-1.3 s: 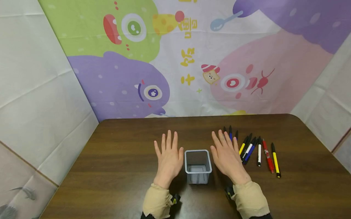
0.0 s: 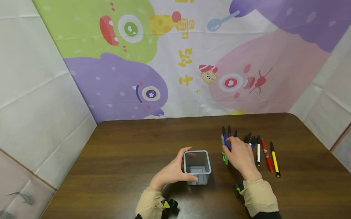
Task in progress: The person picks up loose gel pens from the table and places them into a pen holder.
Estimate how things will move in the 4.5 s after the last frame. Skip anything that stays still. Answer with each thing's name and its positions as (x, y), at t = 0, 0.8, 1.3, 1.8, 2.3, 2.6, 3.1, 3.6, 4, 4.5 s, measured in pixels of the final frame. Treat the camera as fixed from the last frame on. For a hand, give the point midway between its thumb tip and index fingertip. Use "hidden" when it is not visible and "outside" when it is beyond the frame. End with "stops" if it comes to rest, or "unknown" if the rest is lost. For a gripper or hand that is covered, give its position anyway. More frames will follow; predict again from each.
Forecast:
green gel pen: (224, 151) (224, 148) (224, 146) (222, 148) (223, 145) (222, 144) (225, 142) (227, 143) (226, 142) (224, 139)
right hand: (221, 142) (220, 157) (223, 159) (223, 159) (226, 151) (227, 145) (227, 139) (225, 136) (224, 133) (228, 127)

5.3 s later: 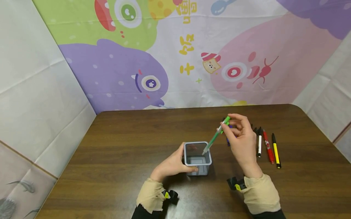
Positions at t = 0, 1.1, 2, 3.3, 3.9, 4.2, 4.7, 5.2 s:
green gel pen: (216, 136) (205, 145) (202, 148) stops
right hand: (221, 120) (206, 129) (202, 133) (200, 136) (200, 136) (200, 135) (207, 131) (217, 130)

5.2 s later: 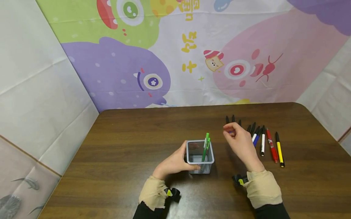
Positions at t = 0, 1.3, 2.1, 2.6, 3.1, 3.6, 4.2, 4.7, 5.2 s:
yellow and black pen: (246, 139) (246, 139) (246, 138) (246, 138) (245, 138) (245, 138) (245, 136) (248, 134) (250, 131)
right hand: (220, 129) (234, 140) (238, 145) (239, 145) (239, 146) (240, 148) (245, 146) (249, 143) (251, 132)

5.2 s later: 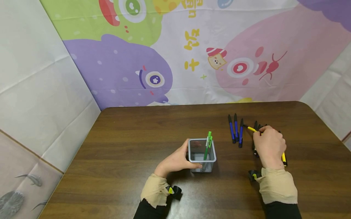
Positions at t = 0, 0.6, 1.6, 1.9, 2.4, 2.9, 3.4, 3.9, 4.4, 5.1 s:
yellow and black pen: (253, 130) (253, 130) (251, 134) (251, 133) (246, 132) (241, 129) (234, 130) (221, 138) (214, 142) (207, 148)
right hand: (254, 131) (254, 126) (252, 122) (252, 119) (251, 115) (250, 113) (244, 113) (229, 118) (216, 125) (205, 131)

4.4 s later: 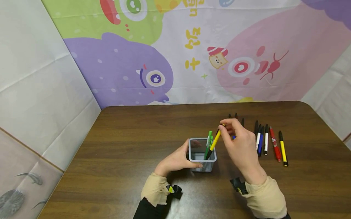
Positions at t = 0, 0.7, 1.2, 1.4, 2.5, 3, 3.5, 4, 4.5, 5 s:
yellow and black pen: (215, 142) (208, 147) (205, 149) (205, 149) (204, 147) stops
right hand: (216, 124) (206, 130) (203, 134) (202, 134) (203, 131) (203, 132) (208, 128) (219, 124) (233, 123) (244, 124)

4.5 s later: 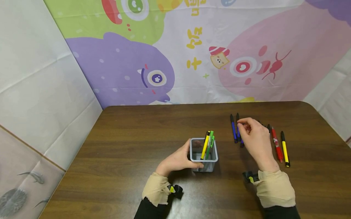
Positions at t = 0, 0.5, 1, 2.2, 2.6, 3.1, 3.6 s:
right hand: (234, 123) (246, 125) (250, 126) (254, 137) (257, 140) (263, 140) (272, 141)

